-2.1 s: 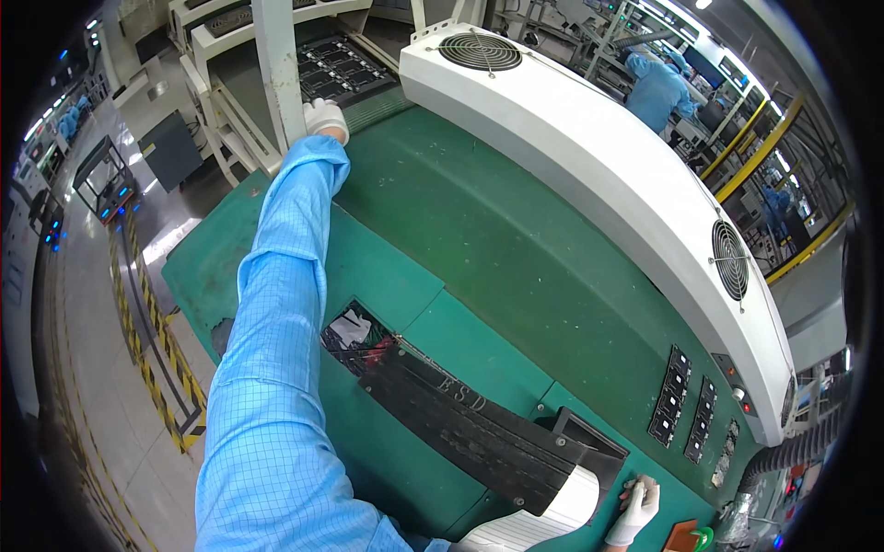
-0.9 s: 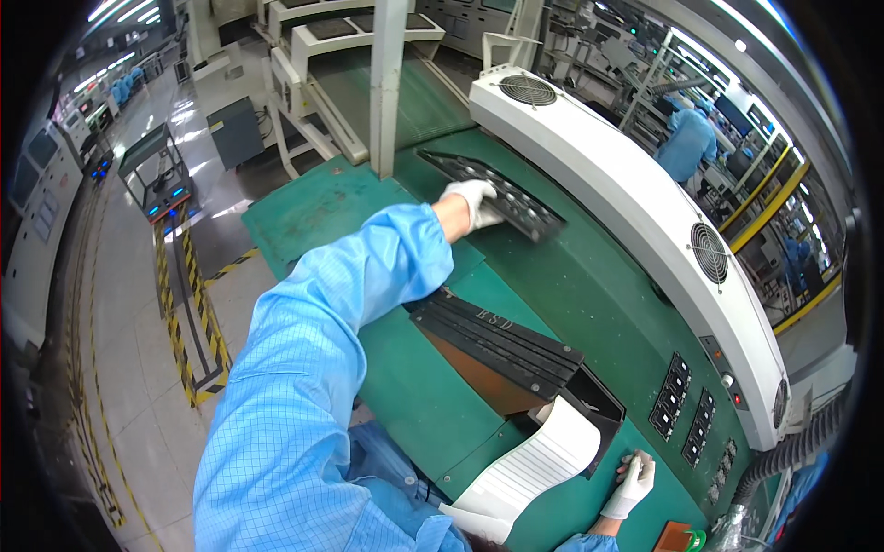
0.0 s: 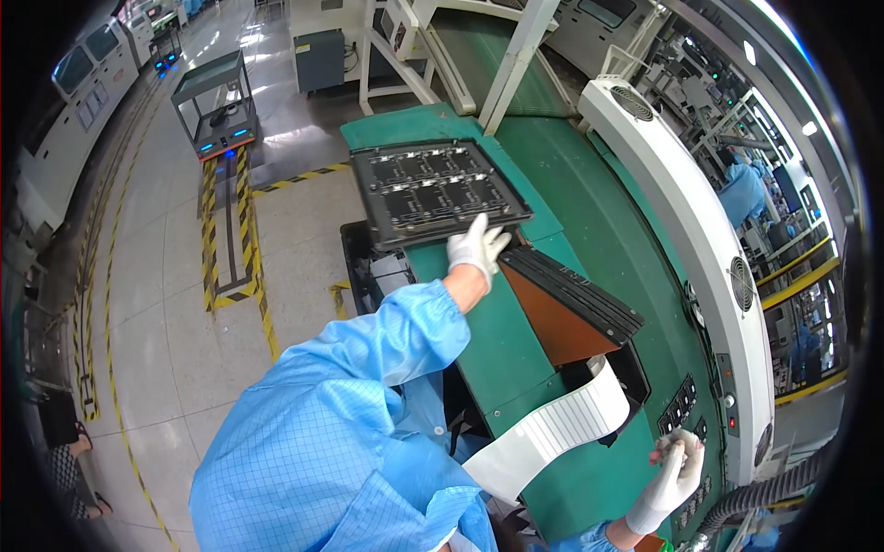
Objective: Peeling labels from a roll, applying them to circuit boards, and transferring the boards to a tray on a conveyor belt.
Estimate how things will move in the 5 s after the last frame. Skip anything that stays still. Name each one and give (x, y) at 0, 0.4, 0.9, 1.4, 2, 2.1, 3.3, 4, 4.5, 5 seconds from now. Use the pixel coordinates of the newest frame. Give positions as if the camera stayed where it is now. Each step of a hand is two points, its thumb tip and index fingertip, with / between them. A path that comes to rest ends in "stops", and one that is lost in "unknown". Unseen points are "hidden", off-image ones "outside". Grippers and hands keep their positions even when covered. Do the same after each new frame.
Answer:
black carrier tray: (439, 190) (441, 195) (440, 190) (440, 194) (440, 193) (441, 193) (431, 195) (434, 209) (275, 187) (182, 222)
black circuit board panel: (439, 186) (444, 191) (444, 187) (441, 190) (440, 192) (442, 193) (436, 202) (451, 167) (621, 182) (638, 234)
left hand: (480, 212)/(489, 222) (401, 201)/(418, 192) (367, 203)/(385, 192) (384, 156)/(377, 143) (421, 142)/(420, 133) (430, 141)/(427, 133) (351, 192)/(343, 183) (392, 210)/(382, 214) (204, 200)/(207, 204) (168, 249)/(175, 249)
right hand: (682, 443)/(676, 434) (531, 328)/(531, 314) (413, 272)/(421, 232) (458, 240)/(470, 218) (502, 208)/(511, 207) (500, 208)/(510, 208) (490, 167)/(510, 175) (486, 127)/(501, 137) (702, 192)/(697, 169) (708, 292)/(700, 252)

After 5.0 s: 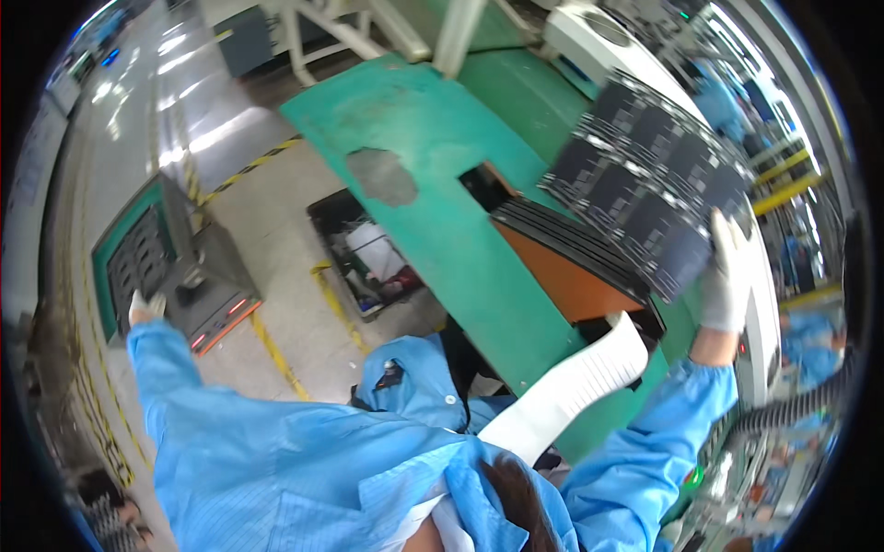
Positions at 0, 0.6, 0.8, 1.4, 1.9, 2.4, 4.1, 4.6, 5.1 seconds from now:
black circuit board panel: (646, 179) (621, 173) (625, 172) (617, 197) (634, 227) (658, 197) (695, 461) (632, 480) (632, 480)
white label backing strip: (569, 386) (569, 386) (569, 386) (569, 386) (569, 386) (569, 386) (573, 431) (592, 408) (604, 414)
left hand: (137, 301)/(143, 297) (344, 293)/(341, 291) (409, 263)/(409, 258) (492, 285)/(492, 277) (613, 189)/(592, 161) (605, 226)/(594, 231) (548, 483)/(560, 477) (618, 450)/(616, 436) (631, 462)/(631, 441)
right hand: (724, 242)/(716, 203) (695, 192)/(691, 194) (693, 192)/(689, 196) (685, 204)/(682, 223) (749, 228)/(735, 210) (713, 284)/(712, 264) (665, 510)/(677, 499) (607, 526)/(597, 522) (619, 493)/(632, 475)

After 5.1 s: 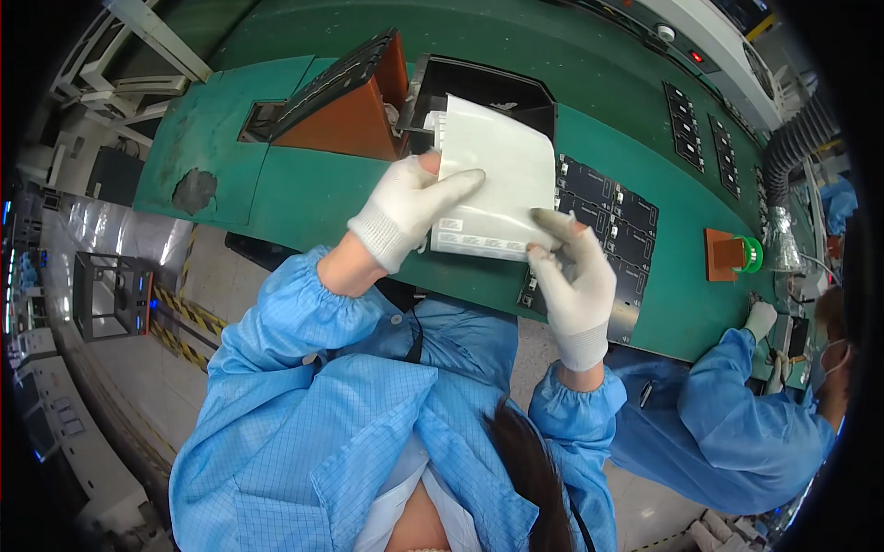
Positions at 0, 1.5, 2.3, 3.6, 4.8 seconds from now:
white label backing strip: (495, 179) (504, 180) (457, 172) (463, 183) (450, 181)
left hand: (478, 187)/(478, 166) (475, 228)/(479, 184) (430, 208)/(432, 171) (463, 222)/(465, 189) (451, 224)/(450, 193)
right hand: (536, 255)/(542, 216) (520, 227)/(522, 198) (588, 190)/(589, 180) (528, 226)/(530, 194) (582, 225)/(584, 212)

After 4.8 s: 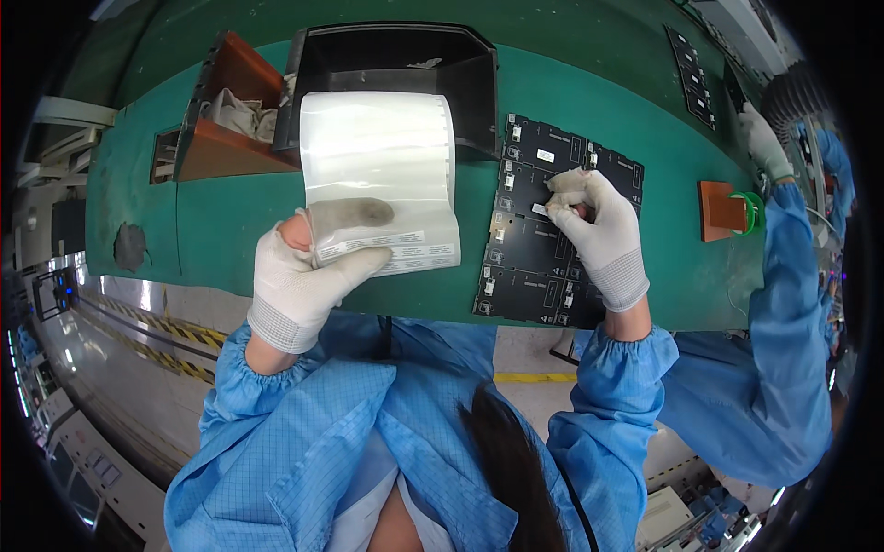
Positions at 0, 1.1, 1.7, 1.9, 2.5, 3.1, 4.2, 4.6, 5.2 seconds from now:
white label backing strip: (380, 179) (394, 183) (394, 192) (382, 204) (428, 190) (422, 192) (403, 195) stops
small white label: hidden hidden (487, 257) (548, 260) (474, 304) (460, 280) (552, 257) (528, 258) (527, 255)
small white label: hidden hidden hidden hidden (455, 296) (440, 269) (398, 264) stops
left hand: (381, 258)/(374, 213) (402, 271)/(403, 227) (402, 283)/(404, 236) (385, 292)/(382, 244) (426, 301)/(446, 251) (420, 283)/(422, 256) (393, 280)/(390, 262) stops
right hand: (556, 208)/(558, 189) (497, 266)/(499, 220) (527, 258)/(547, 233) (569, 262)/(571, 249) (497, 299)/(503, 266) (490, 279)/(489, 250) (571, 261)/(580, 248) (548, 258)/(555, 250) (547, 255)/(555, 250)

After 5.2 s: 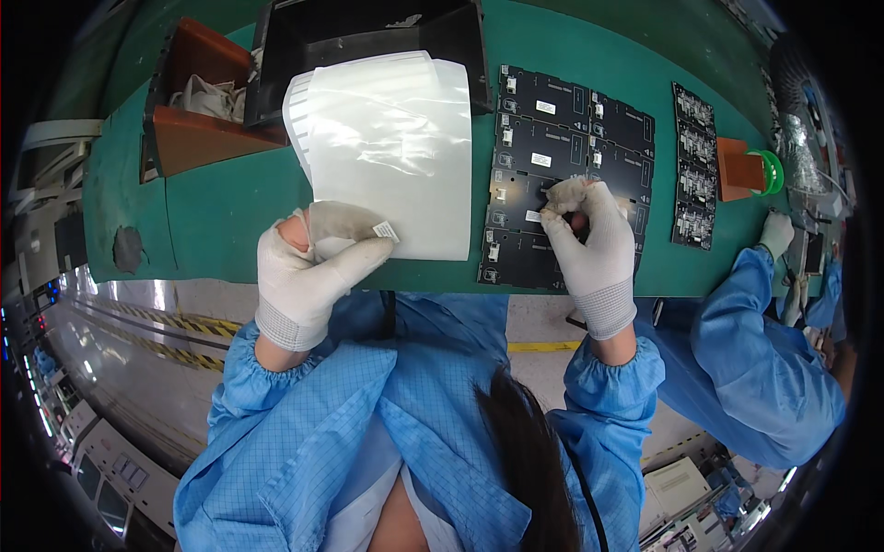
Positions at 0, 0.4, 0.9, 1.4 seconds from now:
small white label: (385, 232) (403, 234) (423, 224) hidden
left hand: (378, 251)/(375, 229) (397, 251)/(392, 235) (401, 253)/(402, 223) (403, 259)/(410, 229)
right hand: (556, 214)/(564, 209) (574, 214)/(582, 170) (442, 244)/(479, 181) (490, 238)/(532, 179)

